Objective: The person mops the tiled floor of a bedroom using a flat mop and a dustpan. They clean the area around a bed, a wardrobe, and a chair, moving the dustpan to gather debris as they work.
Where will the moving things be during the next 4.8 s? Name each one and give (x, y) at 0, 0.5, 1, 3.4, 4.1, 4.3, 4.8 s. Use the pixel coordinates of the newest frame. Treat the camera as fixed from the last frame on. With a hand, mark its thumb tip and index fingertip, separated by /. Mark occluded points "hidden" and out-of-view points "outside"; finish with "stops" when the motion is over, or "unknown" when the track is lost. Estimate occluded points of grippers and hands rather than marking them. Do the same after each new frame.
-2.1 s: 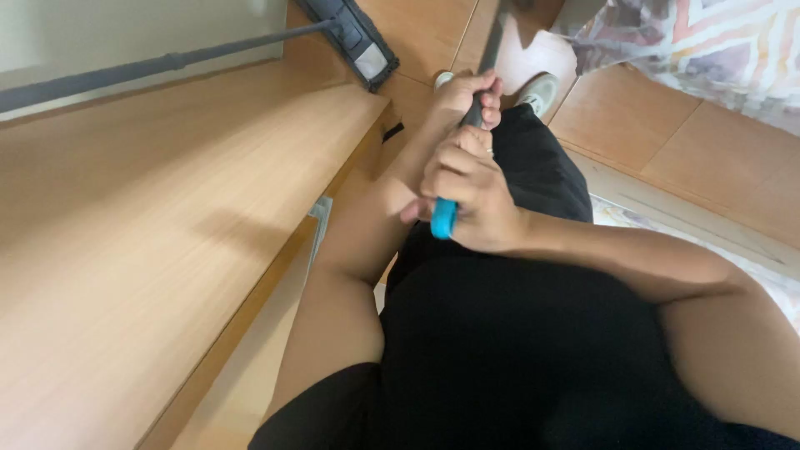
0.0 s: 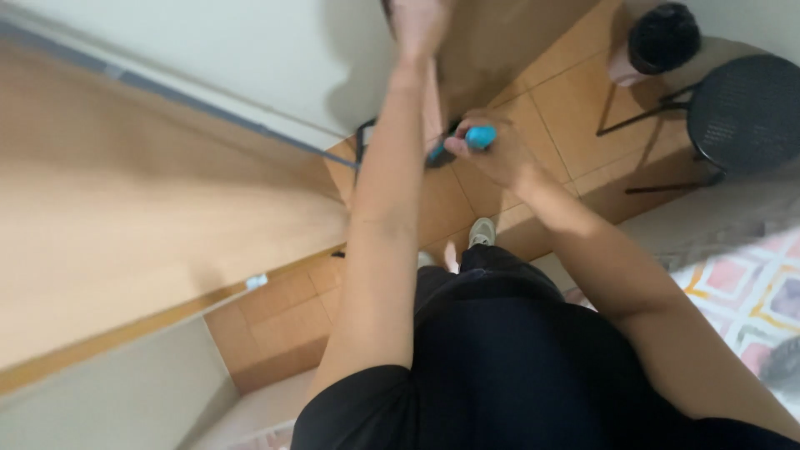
grey and turquoise broom: (458, 141) (461, 192) (466, 229) (403, 204) (407, 185) (381, 207) (408, 156)
grey flat mop: (269, 132) (269, 132) (269, 132) hidden hidden (222, 199) (227, 198)
brown panelled door: hidden (525, 57) (492, 108) (470, 139) stops
right hand: (449, 145)/(460, 138) (460, 197)/(447, 184) (441, 181)/(424, 176) (397, 219)/(403, 223) (406, 193)/(406, 192) (377, 223)/(378, 222) (424, 154)/(425, 154)

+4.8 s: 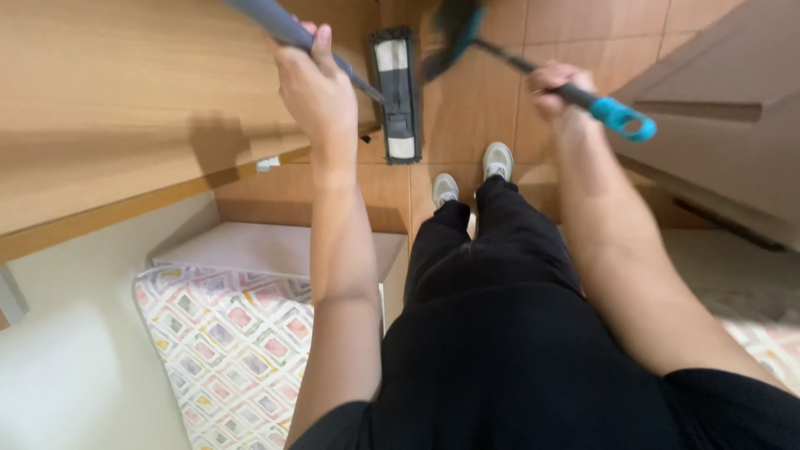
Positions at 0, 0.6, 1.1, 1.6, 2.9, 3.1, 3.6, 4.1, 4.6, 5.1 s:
grey and turquoise broom: (525, 66) (500, 126) (611, 75) (513, 94) (661, 74) (620, 87) outside outside outside outside
grey flat mop: (354, 77) (408, 73) (376, 26) (334, 2) outside stops
left hand: (324, 32)/(291, 22) outside outside outside (634, 113)/(613, 133) (610, 124)/(597, 133) (664, 60)/(656, 65) outside outside outside
right hand: (545, 72)/(547, 74) (513, 141)/(515, 137) (579, 98)/(587, 92) (490, 129)/(489, 139) (630, 131)/(620, 137) (603, 121)/(601, 128) (681, 55)/(682, 43) outside outside outside

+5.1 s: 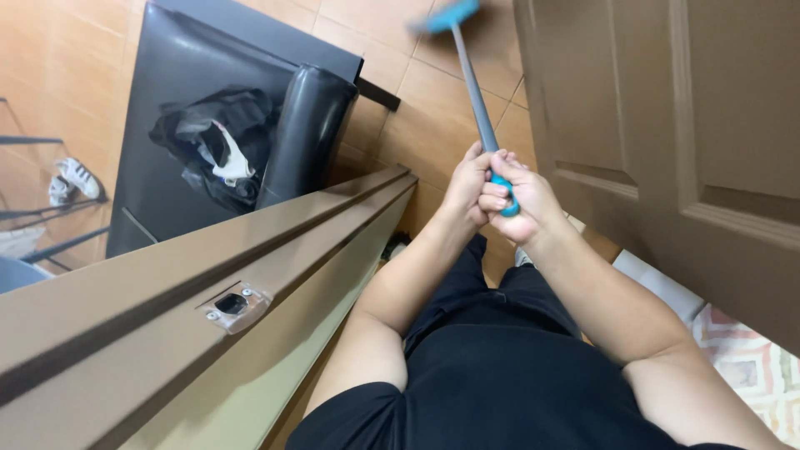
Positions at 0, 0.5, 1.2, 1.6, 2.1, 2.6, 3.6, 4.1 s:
grey and turquoise broom: (478, 103) (432, 69) (418, 87) (444, 67) (460, 69) (465, 103) (440, 105) (453, 135)
left hand: (499, 149)/(496, 142) (467, 127)/(458, 115) (456, 150)/(439, 134) (465, 113)/(470, 114) (475, 110)/(481, 109) (489, 160)/(476, 147) (474, 159)/(472, 154) (465, 173)/(470, 185)
right hand: (499, 155)/(501, 159) (469, 136)/(472, 138) (457, 158)/(460, 157) (461, 121)/(466, 124) (471, 119)/(478, 118) (488, 171)/(490, 165) (475, 164)/(473, 168) (461, 186)/(464, 188)

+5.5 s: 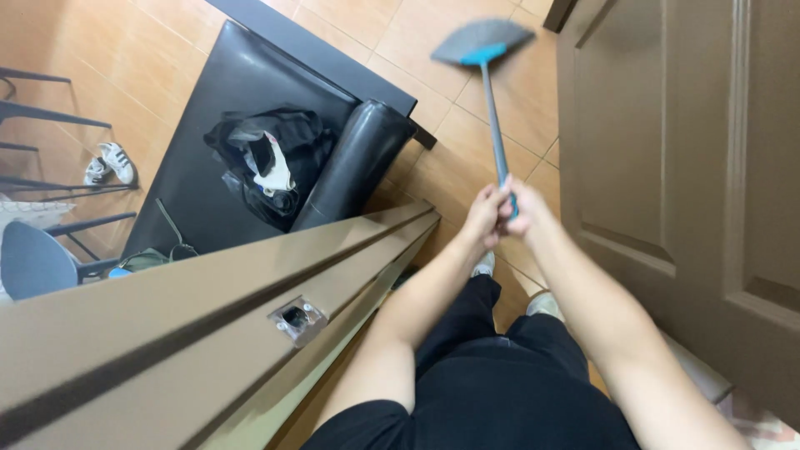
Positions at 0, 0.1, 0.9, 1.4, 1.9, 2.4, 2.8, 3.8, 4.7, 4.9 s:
grey and turquoise broom: (494, 122) (496, 108) (539, 143) (564, 267) (524, 205) (497, 157) (501, 98) (428, 72) (469, 35) (489, 93)
left hand: (507, 191)/(506, 191) (509, 183)/(508, 182) (526, 238)/(545, 239) (582, 289)/(592, 300) (542, 242)/(538, 257) (518, 203)/(509, 221) (492, 153)/(505, 157) (458, 142)/(479, 133) (457, 173)/(479, 167) (463, 195)/(487, 190)
right hand: (510, 181)/(504, 188) (516, 160)/(514, 165) (553, 213)/(547, 227) (591, 309)/(595, 315) (549, 251)/(541, 262) (525, 208)/(515, 218) (517, 140)/(509, 151) (473, 125)/(477, 126) (495, 102)/(491, 116) (496, 139)/(493, 151)

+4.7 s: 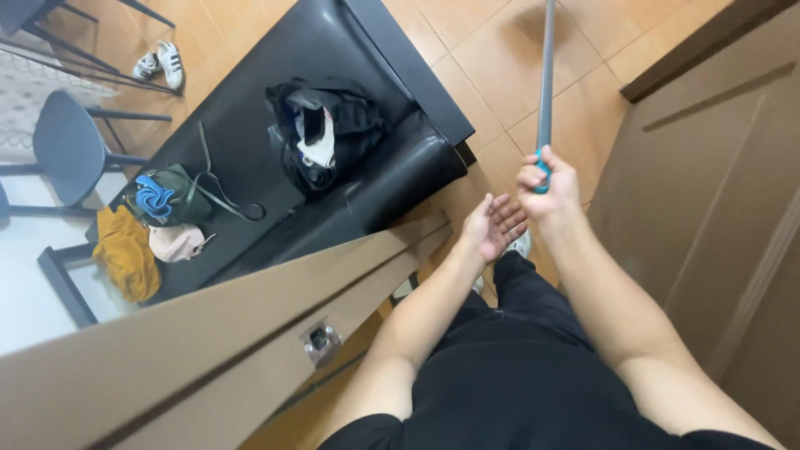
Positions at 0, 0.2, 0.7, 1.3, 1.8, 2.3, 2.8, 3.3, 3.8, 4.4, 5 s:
grey and turquoise broom: (548, 81) (545, 140) (545, 240) (568, 291) (529, 384) (524, 432) (567, 432) outside outside outside outside
brown panelled door: (712, 212) (712, 212) (712, 212) (712, 212) (712, 212) (712, 212) (712, 212) (712, 212) (613, 293) (570, 300) (544, 274)
left hand: (488, 196)/(509, 198) (486, 218)/(508, 222) (489, 264)/(504, 267) (523, 351)/(535, 350) (516, 390)/(527, 385) outside/(503, 425) outside outside outside outside outside
right hand: (547, 148)/(538, 160) (534, 183)/(528, 191) (523, 305)/(525, 309) (549, 357)/(552, 359) (540, 412)/(545, 421) outside outside outside outside outside/(642, 442) (475, 414)/(508, 384)

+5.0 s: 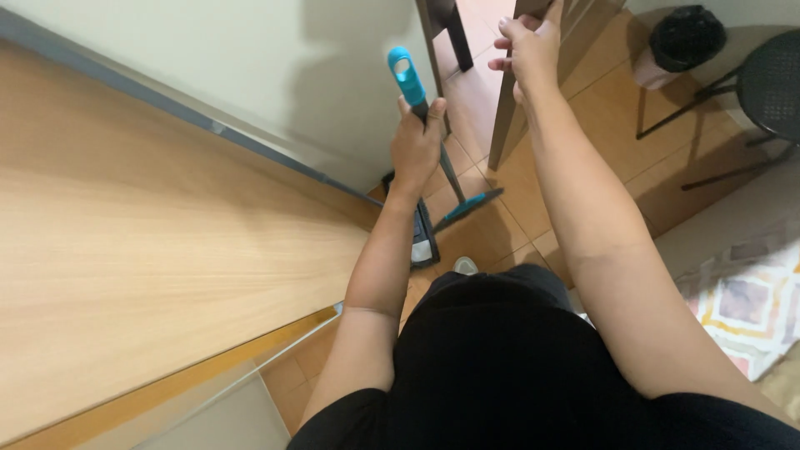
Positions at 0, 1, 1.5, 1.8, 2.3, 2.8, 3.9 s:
grey and turquoise broom: (442, 156) (430, 96) (429, 113) (428, 120) (418, 70) (426, 72) (416, 110)
grey flat mop: (312, 174) (312, 174) (312, 174) (312, 174) (312, 174) (312, 174) (373, 200)
brown panelled door: (550, 56) outside outside outside outside outside (510, 9)
left hand: (441, 98)/(420, 101) (389, 40)/(371, 46) unknown
right hand: (504, 21)/outside outside unknown

